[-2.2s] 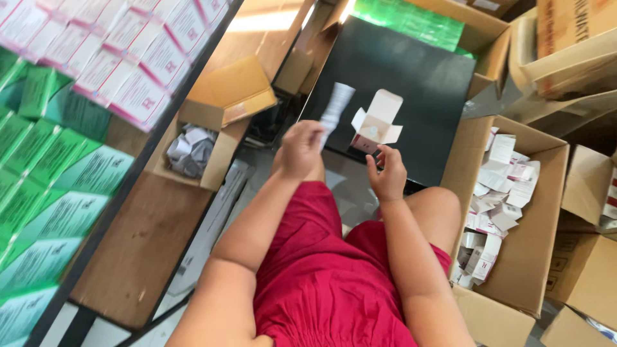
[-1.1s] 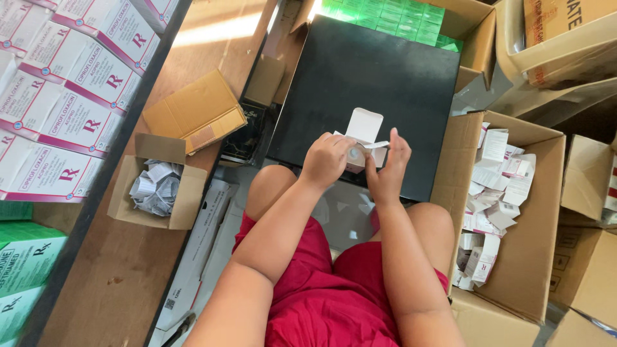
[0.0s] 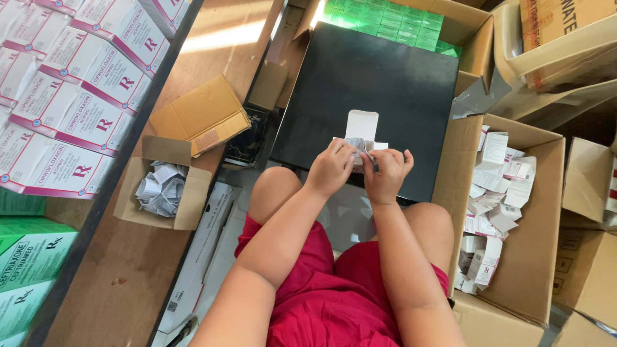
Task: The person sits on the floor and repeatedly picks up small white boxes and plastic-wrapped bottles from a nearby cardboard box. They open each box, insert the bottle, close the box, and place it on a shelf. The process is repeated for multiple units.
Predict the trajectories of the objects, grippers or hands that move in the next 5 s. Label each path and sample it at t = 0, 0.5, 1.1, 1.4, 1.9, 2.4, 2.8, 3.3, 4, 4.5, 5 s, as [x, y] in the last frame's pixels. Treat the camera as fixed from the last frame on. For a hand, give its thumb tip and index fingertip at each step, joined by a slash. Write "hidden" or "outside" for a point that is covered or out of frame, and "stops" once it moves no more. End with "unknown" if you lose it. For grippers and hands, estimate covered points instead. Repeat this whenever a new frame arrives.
left hand: [351, 157]/[354, 152] [349, 157]/[354, 148] [356, 158]/[358, 151] [354, 157]/[356, 145] [355, 159]/[350, 137] [356, 162]/[347, 154] [353, 161]/[333, 132] [358, 168]/[352, 146] [358, 162]/[344, 142] [355, 161]/[354, 149] [368, 155]/[367, 142]
right hand: [362, 154]/[371, 154] [367, 155]/[369, 152] [367, 154]/[371, 155] [366, 156]/[372, 158] [359, 157]/[367, 143] [369, 154]/[373, 140] [372, 155]/[369, 145] [362, 157]/[374, 136] [364, 157]/[361, 148] [359, 161]/[360, 153] [362, 186]/[380, 153]

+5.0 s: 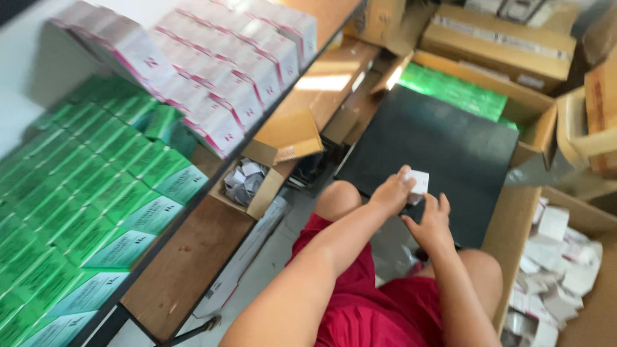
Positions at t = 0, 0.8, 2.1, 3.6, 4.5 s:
white and pink medicine box: [416, 184] [200, 19] hidden hidden hidden
left hand: [413, 194]/[414, 183] [206, 39]/outside outside [476, 339]/[476, 334] outside
right hand: [404, 217]/[425, 192] [381, 237]/[387, 224] outside outside outside

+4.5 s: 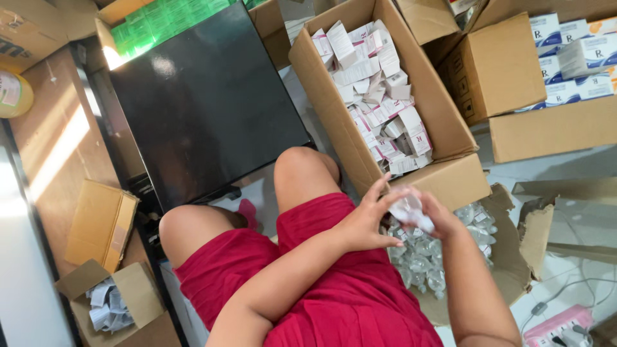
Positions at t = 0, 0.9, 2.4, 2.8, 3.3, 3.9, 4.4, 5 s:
small clear plastic bottle: [410, 211] [235, 152] [221, 148] stops
white and pink medicine box: hidden hidden [324, 52] [214, 176] [227, 173] [226, 176] [219, 179] [220, 174]
left hand: [397, 244]/[400, 195] [246, 154]/[226, 140] [240, 151]/[195, 147] [214, 193]/[182, 172] [222, 189]/[192, 174] [216, 184]/[212, 171] [213, 190]/[199, 172] [228, 194]/[199, 168]
right hand: [418, 191]/[397, 192] [358, 201]/[363, 185] [325, 100]/[331, 83] [249, 205]/[247, 184] [253, 186]/[257, 165] [244, 192]/[238, 166] [245, 190]/[239, 170] [247, 180]/[247, 160]

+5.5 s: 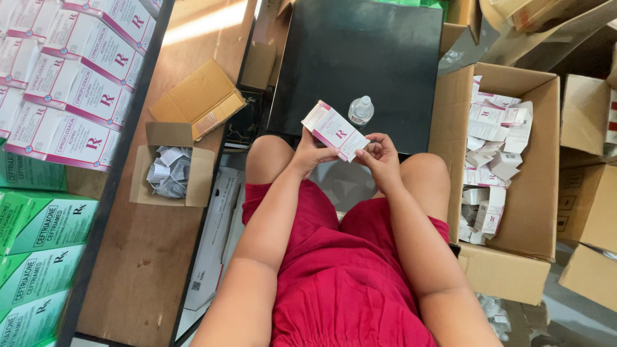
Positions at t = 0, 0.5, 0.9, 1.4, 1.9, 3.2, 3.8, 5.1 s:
white and pink medicine box: [335, 131] [342, 131] [356, 144] [364, 140] [362, 145] [330, 96] [329, 108] [329, 108]
left hand: [337, 151]/[320, 119] [343, 155]/[333, 127] [342, 157]/[347, 140] [351, 154]/[349, 152] [359, 175]/[348, 160] [349, 115]/[307, 86] [169, 172]/[143, 166] [347, 175]/[352, 170]
right hand: [360, 152]/[366, 139] [353, 156]/[361, 136] [346, 161]/[375, 126] [363, 156]/[379, 124] [368, 146]/[379, 120] [354, 147]/[351, 142] [358, 150]/[359, 143] [359, 121]/[370, 107]

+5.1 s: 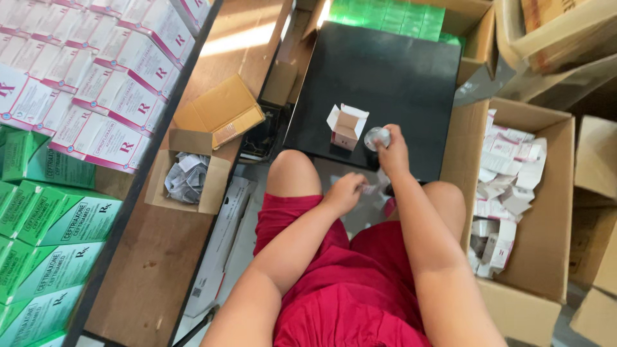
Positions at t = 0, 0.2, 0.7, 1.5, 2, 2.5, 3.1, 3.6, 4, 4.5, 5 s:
small clear plastic bottle: [378, 139] [378, 150] [381, 164] [372, 180] [357, 168] [369, 166] [368, 165] [374, 168] [350, 166] [354, 110] [347, 109]
folded white paper slip: [355, 185] [372, 174] [377, 178] [365, 175] [358, 173] [365, 170] [365, 167] [370, 170] [346, 169] hidden hidden
left hand: [360, 191]/[365, 186] [359, 183]/[365, 179] [364, 184]/[364, 184] [380, 198]/[371, 157] [365, 186]/[350, 159] [370, 183]/[354, 160] [365, 186]/[363, 172] [366, 193]/[364, 166] [347, 149]/[338, 114] [343, 141]/[331, 118] [349, 144]/[335, 115]
right hand: [374, 140]/[385, 127] [380, 146]/[389, 141] [393, 160]/[395, 162] [376, 180]/[379, 167] [363, 179]/[367, 160] [363, 174]/[374, 159] [367, 172]/[365, 162] [374, 169]/[369, 166] [353, 173]/[349, 162] [345, 122]/[362, 102] [339, 121]/[359, 102]

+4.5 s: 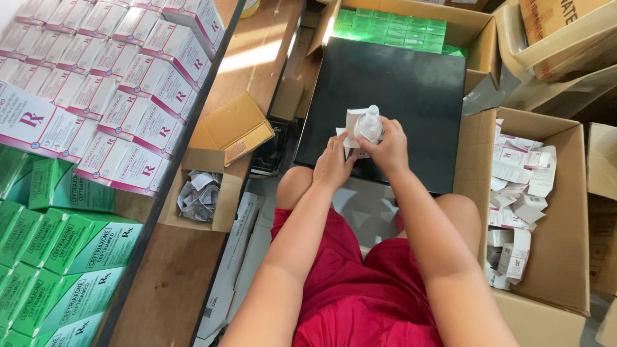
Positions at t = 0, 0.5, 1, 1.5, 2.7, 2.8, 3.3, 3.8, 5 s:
small clear plastic bottle: [368, 127] [362, 127] [364, 136] [367, 149] [368, 157] [366, 156] [365, 151] [358, 136] hidden
left hand: [354, 157]/[343, 134] [361, 161]/[347, 131] [360, 167]/[350, 128] [356, 168]/[358, 136] [352, 170]/[362, 139] [352, 168]/[361, 141] [356, 168]/[359, 139] [358, 160]/[348, 130] [354, 169]/[351, 131]
right hand: [358, 138]/[375, 119] [352, 138]/[371, 119] [354, 143]/[374, 133] [357, 158]/[373, 141] [356, 168]/[373, 148] [352, 166]/[372, 146] [352, 159]/[367, 139] [352, 155]/[370, 131] [370, 128]/[377, 114]

